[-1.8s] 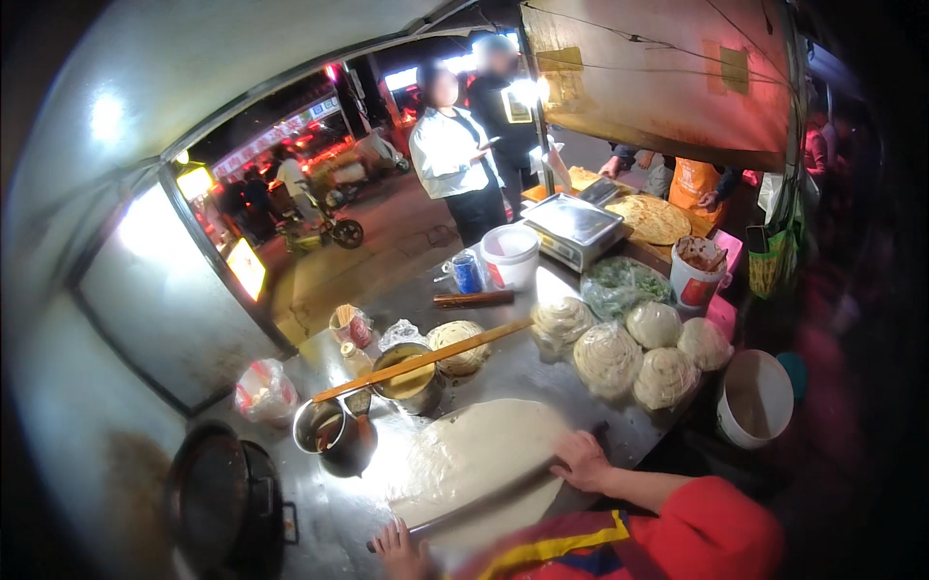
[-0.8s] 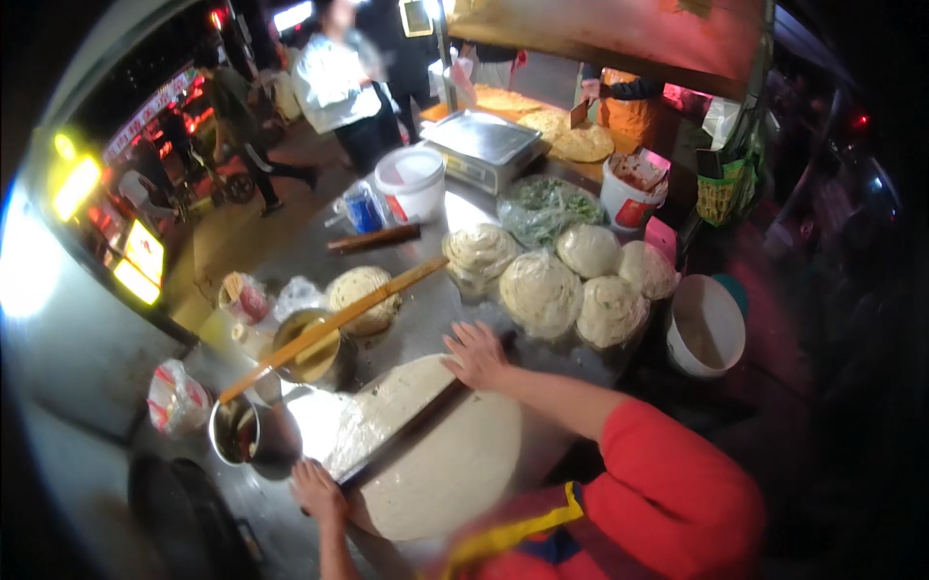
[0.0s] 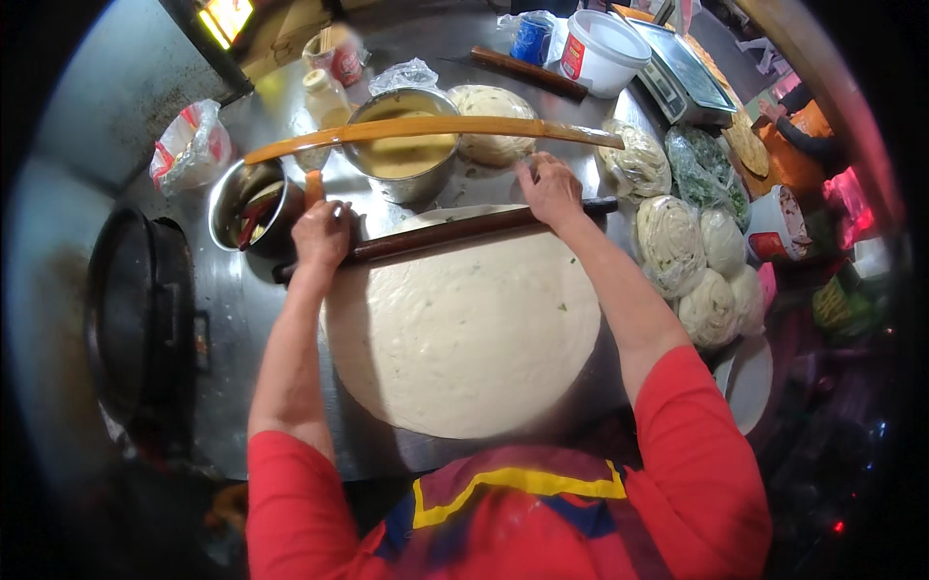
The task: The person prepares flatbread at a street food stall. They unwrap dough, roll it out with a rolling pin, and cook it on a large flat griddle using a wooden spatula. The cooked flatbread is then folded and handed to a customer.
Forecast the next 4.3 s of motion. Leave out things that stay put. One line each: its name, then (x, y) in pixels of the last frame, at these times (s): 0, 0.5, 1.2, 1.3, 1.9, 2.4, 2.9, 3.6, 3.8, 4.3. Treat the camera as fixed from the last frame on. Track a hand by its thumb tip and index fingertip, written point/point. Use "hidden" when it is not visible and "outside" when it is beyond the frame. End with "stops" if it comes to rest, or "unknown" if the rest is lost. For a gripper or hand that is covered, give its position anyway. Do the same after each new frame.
long dark wooden rolling pin: (443, 232) (466, 235) (468, 353) (477, 374) (488, 415) (481, 350) (457, 348) (541, 329) (564, 316) (485, 325)
left hand: (347, 208)/(339, 210) (346, 241)/(330, 239) (363, 353)/(345, 320) (377, 388)/(354, 356) (386, 432)/(359, 396) (506, 331)/(503, 268) (460, 325)/(467, 280) (577, 309)/(580, 261) (626, 285)/(617, 245) (386, 327)/(378, 308)
right hand: (520, 167)/(533, 161) (537, 200)/(549, 189) (557, 317)/(564, 280) (570, 351)/(578, 314) (583, 389)/(593, 352) (517, 459)/(529, 446) (498, 467)/(511, 457) (553, 447)/(562, 433) (576, 441)/(585, 424) (591, 340)/(594, 321)

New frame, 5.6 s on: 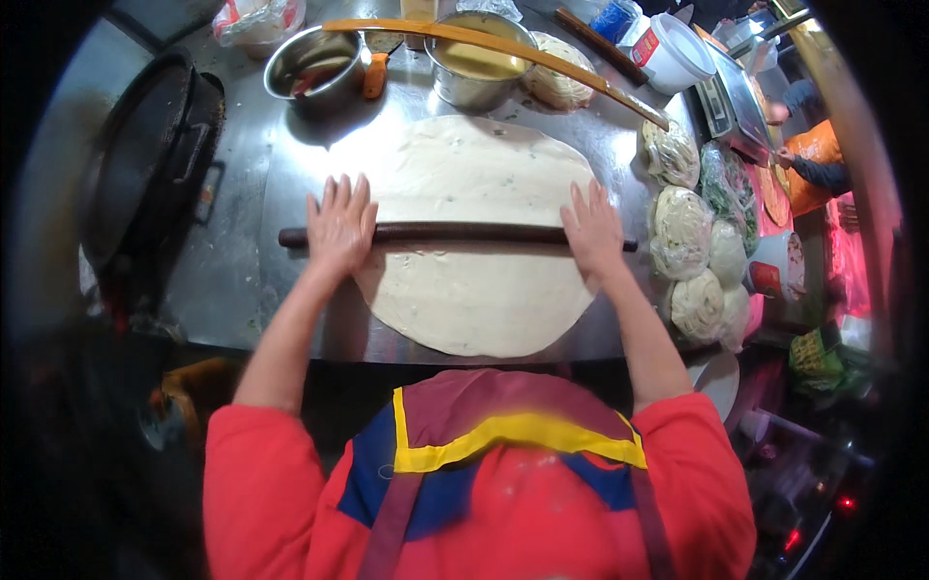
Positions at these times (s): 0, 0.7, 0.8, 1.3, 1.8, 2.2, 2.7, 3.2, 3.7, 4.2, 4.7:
long dark wooden rolling pin: (464, 231) (467, 297) (474, 323) (469, 213) (479, 276) (474, 283) (452, 304) (506, 254) (452, 260) (442, 249) (553, 268)
left hand: (370, 207)/(359, 176) (354, 286)/(340, 248) (355, 330)/(343, 290) (372, 188)/(350, 155) (339, 273)/(324, 250) (349, 255)/(344, 238) (395, 281)/(401, 239) (552, 265)/(576, 226) (467, 253)/(484, 214) (438, 255)/(462, 212) (607, 274)/(623, 248)
right hand: (560, 216)/(573, 185) (581, 279)/(591, 249) (577, 330)/(596, 295) (592, 205)/(604, 189) (590, 294)/(598, 288) (557, 265)/(577, 242) (506, 380)/(518, 362) (494, 379)/(505, 369) (437, 383)/(454, 375) (443, 367)/(450, 361) (520, 380)/(528, 368)

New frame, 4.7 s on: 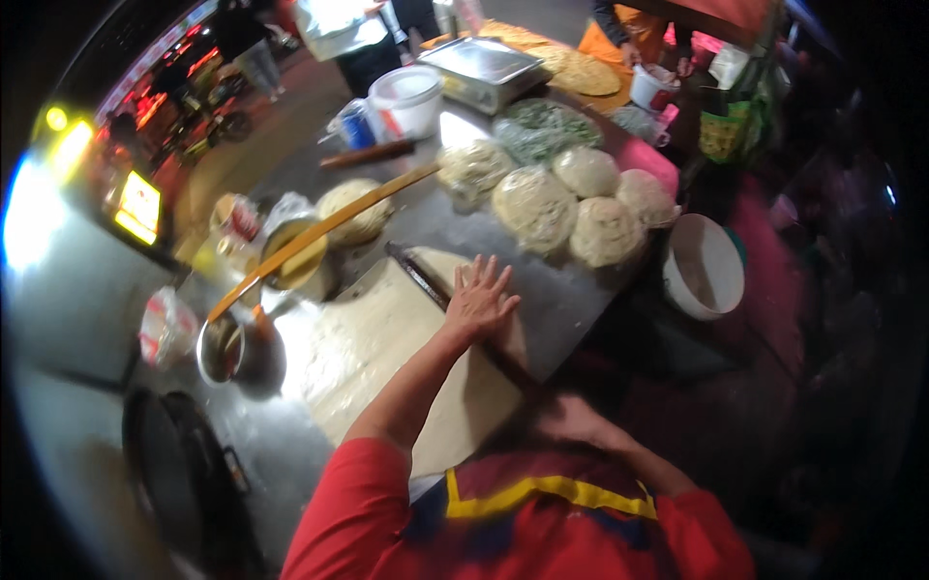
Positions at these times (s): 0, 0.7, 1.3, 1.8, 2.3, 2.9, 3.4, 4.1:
long dark wooden rolling pin: (478, 332) (480, 325) (409, 394) (369, 438) (372, 330) (419, 368) (442, 393) (463, 420)
left hand: (515, 296)/(508, 266) (503, 298)/(499, 258) (411, 351)/(405, 313) (341, 425)/(331, 394) (312, 366)/(289, 352) (362, 444)/(328, 430) (363, 454)/(336, 437) (385, 499)/(369, 489)
right hand: (537, 422)/(538, 408) (549, 406)/(550, 397) (497, 463)/(495, 455) (457, 499)/(462, 481) (425, 294)/(420, 273) (488, 315)/(478, 299) (507, 325)/(494, 300) (556, 342)/(537, 323)

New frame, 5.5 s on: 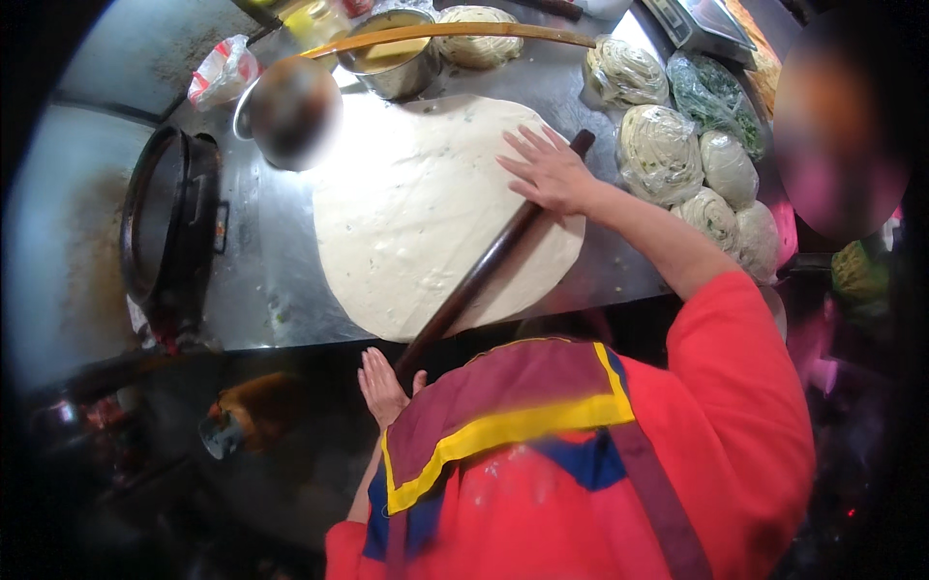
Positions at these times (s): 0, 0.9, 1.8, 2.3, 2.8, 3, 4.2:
long dark wooden rolling pin: (486, 264) (452, 186) (463, 264) (470, 273) (467, 247) (467, 247) (470, 291)
left hand: (416, 369)/(375, 348) (349, 160)/(326, 134) (347, 262)/(328, 232) (336, 295)/(326, 274) (397, 337)/(395, 316) (396, 334)/(399, 321) (421, 302)/(390, 278)
right hand: (515, 187)/(504, 157) (552, 143)/(561, 116) (577, 225)/(583, 200) (587, 283)/(588, 259) (496, 327)/(494, 305) (498, 320)/(494, 308) (451, 269)/(473, 249)

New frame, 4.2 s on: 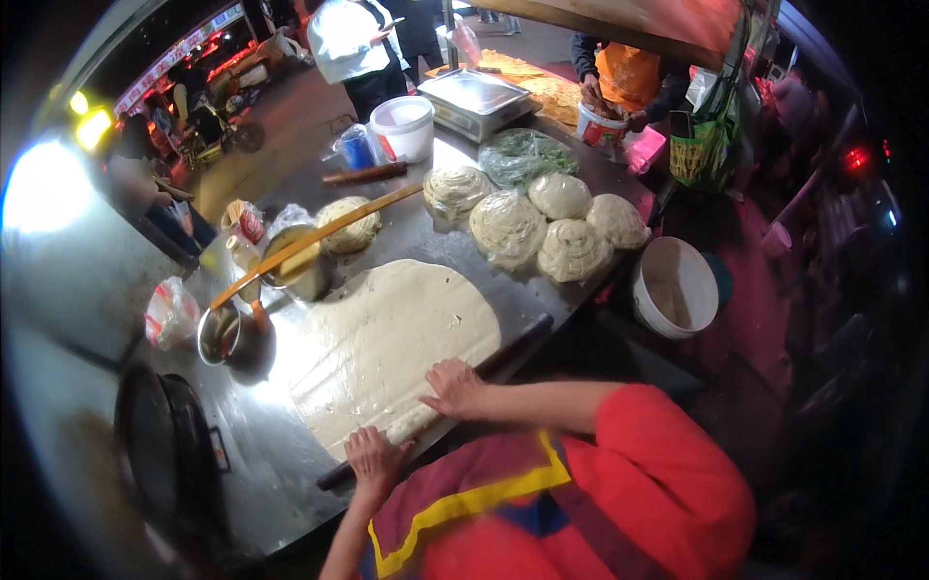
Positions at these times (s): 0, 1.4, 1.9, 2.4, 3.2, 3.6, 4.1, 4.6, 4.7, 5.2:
long dark wooden rolling pin: (443, 410) (388, 357) (358, 323) (360, 301) (261, 365) (195, 504) (132, 516) (94, 427) (105, 419) (120, 438)
large round dough sheet: (392, 355) (367, 336) (352, 315) (362, 304) (290, 373) (220, 502) (145, 520) (112, 409) (120, 404) (130, 428)
left hand: (411, 438)/(378, 431) (381, 383)/(346, 358) (278, 390)/(265, 366) (283, 361)/(278, 354) (202, 446)/(196, 436) (165, 539)/(157, 537) (135, 551)/(129, 552) (103, 473)/(98, 464) (111, 468)/(108, 459) (120, 480)/(117, 475)
right hand: (419, 400)/(426, 378) (411, 361)/(396, 327) (484, 262)/(464, 235) (484, 238)/(471, 234) (438, 214)/(425, 214) (345, 343)/(339, 346) (210, 399)/(203, 398) (152, 303)/(148, 301) (160, 310)/(157, 308) (171, 350)/(165, 344)

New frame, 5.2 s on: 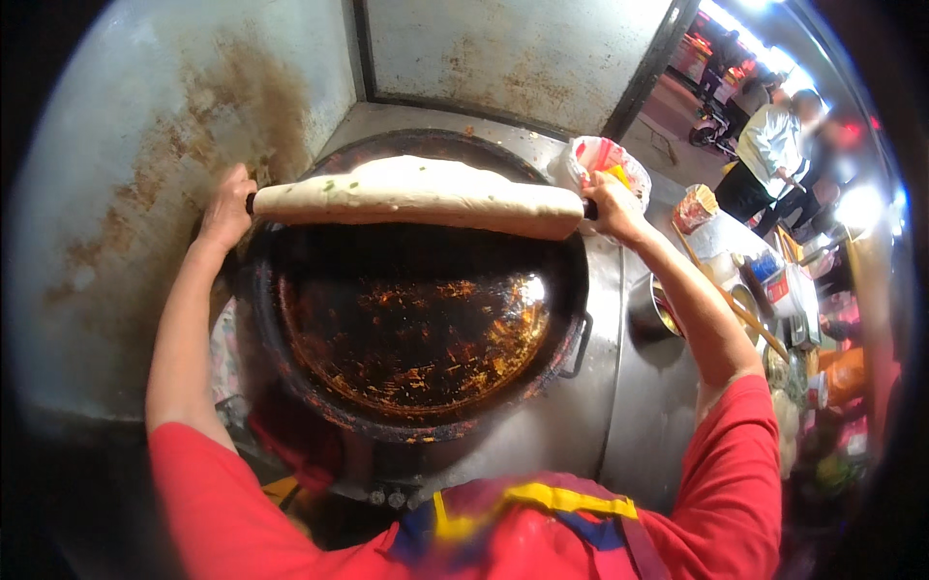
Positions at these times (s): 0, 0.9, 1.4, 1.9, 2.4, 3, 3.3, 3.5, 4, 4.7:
long dark wooden rolling pin: (421, 203) (434, 366) (515, 467) (670, 405) (635, 438) stops
large round dough sheet: (418, 196) (423, 283) (438, 309) (438, 309) (422, 291) (419, 290) (419, 287) (421, 287) (420, 296) (425, 289)
left hand: (246, 200)/(251, 192) (254, 357)/(248, 327) (377, 480)/(379, 464) (442, 364)/(424, 321) (414, 334)/(394, 255) (407, 291)/(396, 235) (363, 347)/(346, 334) (363, 369)/(350, 364) (427, 384)/(400, 379) (341, 362)/(317, 333)
right hand: (587, 214)/(585, 198) (589, 343)/(594, 316) (615, 438)/(609, 428) (681, 390)/(690, 366) (470, 276)/(478, 225) (421, 267)/(421, 223) (439, 352)/(406, 333) (417, 399)/(384, 395) (481, 363)/(496, 347) (490, 308)/(514, 314)

